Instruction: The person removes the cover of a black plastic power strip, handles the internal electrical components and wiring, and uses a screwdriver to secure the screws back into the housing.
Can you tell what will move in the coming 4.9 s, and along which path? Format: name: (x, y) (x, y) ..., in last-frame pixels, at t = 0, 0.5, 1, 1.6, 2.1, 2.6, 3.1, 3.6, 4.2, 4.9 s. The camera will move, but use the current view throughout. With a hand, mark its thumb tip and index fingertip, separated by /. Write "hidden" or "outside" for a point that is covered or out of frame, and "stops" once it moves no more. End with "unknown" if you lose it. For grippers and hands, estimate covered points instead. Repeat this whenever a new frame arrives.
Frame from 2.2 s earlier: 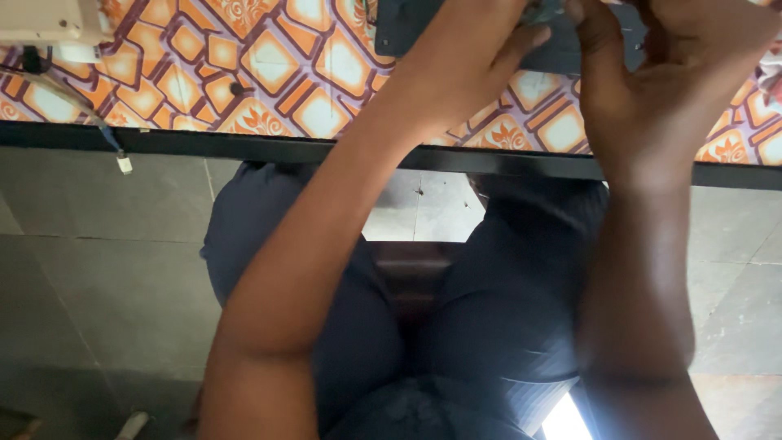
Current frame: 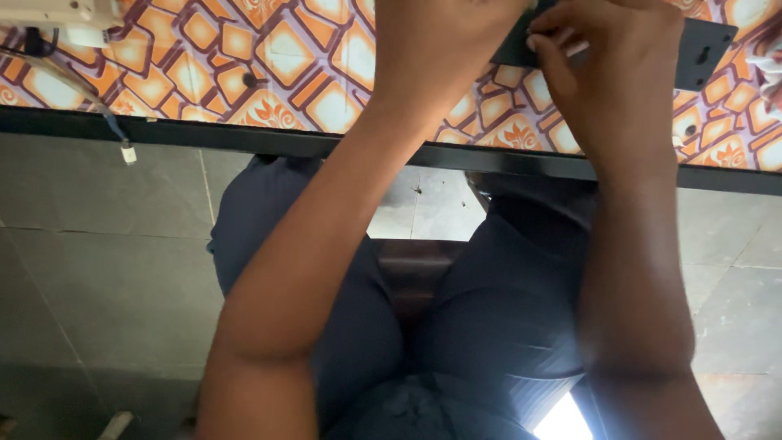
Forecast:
black plastic power strip: (586, 43) (568, 46) (570, 43) (557, 50) (551, 56) (549, 58) (559, 57) stops
clear blue-handled screwdriver: hidden hidden hidden (565, 22) (562, 32) (560, 34) (563, 30) hidden hidden (541, 38)
right hand: (552, 44)/(548, 38) (569, 33)/(560, 32) (613, 31)/(617, 21) (617, 40)/(631, 29) (606, 36)/(627, 20) (608, 42)/(626, 27) (615, 55)/(630, 40) (609, 46)/(623, 31) (616, 56)/(631, 42) (600, 45)/(614, 30)

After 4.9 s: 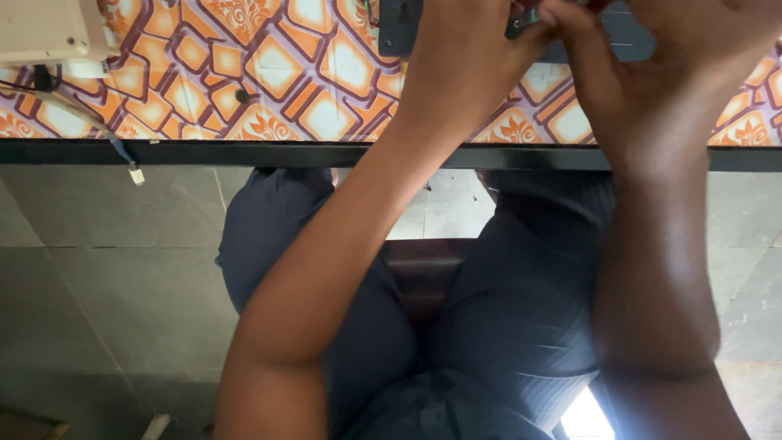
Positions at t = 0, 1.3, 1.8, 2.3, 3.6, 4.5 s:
black plastic power strip: (556, 39) hidden (553, 41) (559, 39) (559, 41) (579, 33)
clear blue-handled screwdriver: (528, 18) (541, 10) (543, 9) (543, 5) (546, 9) hidden
right hand: (591, 19)/(603, 2) (600, 34)/(612, 18) (590, 37)/(600, 22) (591, 35)/(598, 22) (591, 41)/(594, 29) (557, 34)/(562, 30)

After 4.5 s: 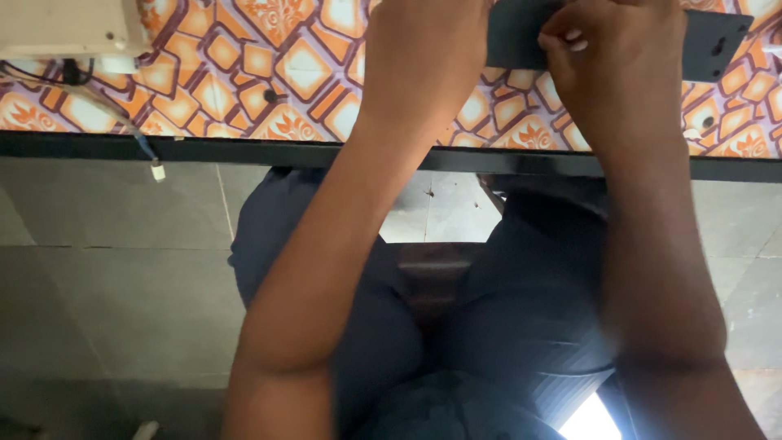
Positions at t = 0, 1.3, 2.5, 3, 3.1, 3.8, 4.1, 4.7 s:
black plastic power strip: (574, 39) outside outside outside outside outside outside outside
left hand: outside outside (509, 0)/outside outside outside outside outside outside
right hand: (553, 40)/(558, 36) outside outside outside outside outside outside outside

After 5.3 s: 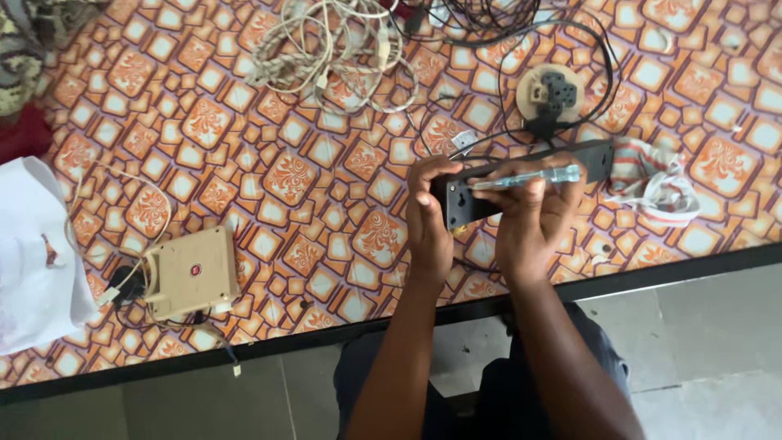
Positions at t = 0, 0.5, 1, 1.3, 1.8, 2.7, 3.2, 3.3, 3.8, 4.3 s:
clear blue-handled screwdriver: (528, 178) (512, 194) (506, 189) (503, 190) (508, 194) (508, 193) (494, 191) (496, 184) (507, 185) (489, 198)
left hand: (417, 200)/(454, 171) (400, 190)/(450, 183) (400, 188)/(448, 183) (399, 189)/(446, 180) (405, 191)/(450, 182) (407, 192)/(451, 186) (401, 189)/(444, 184) (400, 190)/(442, 185) (406, 190)/(450, 190) (404, 187)/(445, 184)
right hand: (538, 182)/(549, 161) (514, 196)/(531, 182) (503, 191)/(524, 183) (498, 193)/(524, 181) (500, 188)/(534, 184) (498, 196)/(525, 184) (485, 190)/(516, 179) (488, 189)/(515, 174) (498, 188)/(525, 173) (480, 204)/(506, 200)

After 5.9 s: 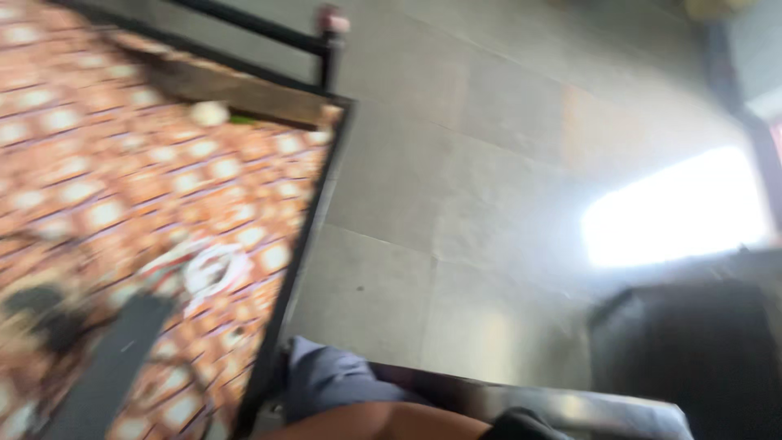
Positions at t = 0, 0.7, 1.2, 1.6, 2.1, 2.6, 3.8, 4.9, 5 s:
black plastic power strip: hidden hidden (144, 371) (100, 395) outside outside outside outside outside

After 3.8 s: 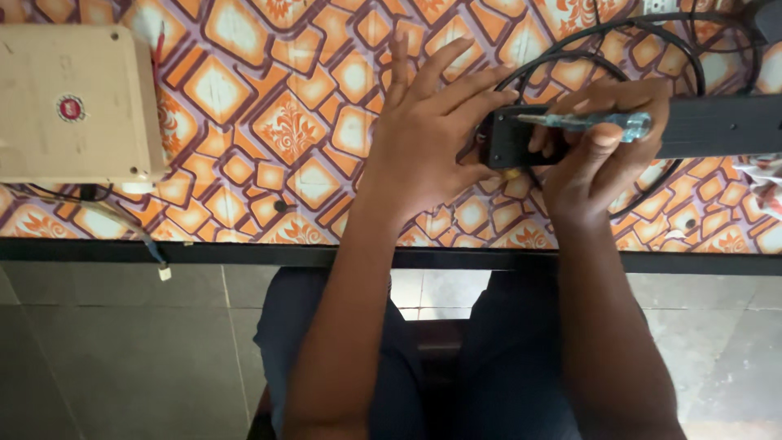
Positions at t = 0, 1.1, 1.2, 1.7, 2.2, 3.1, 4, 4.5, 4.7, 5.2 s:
clear blue-handled screwdriver: (586, 122) (568, 125) (566, 127) (568, 102) (575, 95) (553, 112) (547, 114) (546, 114) (547, 118) (559, 132)
left hand: (502, 171)/(513, 95) (514, 112)/(522, 90) (515, 120)/(526, 97) (518, 117)/(520, 94) (499, 105)/(520, 82) (499, 114)/(523, 79) (513, 114)/(514, 99) (526, 133)/(532, 88) (538, 136)/(543, 85) (556, 131)/(549, 107)
right hand: (600, 147)/(590, 110) (571, 138)/(573, 109) (563, 129)/(567, 108) (545, 104)/(556, 88) (560, 101)/(552, 90) (520, 110)/(538, 101) (575, 109)/(573, 92) (556, 122)/(583, 95) (557, 127)/(590, 100) (551, 141)/(592, 113)

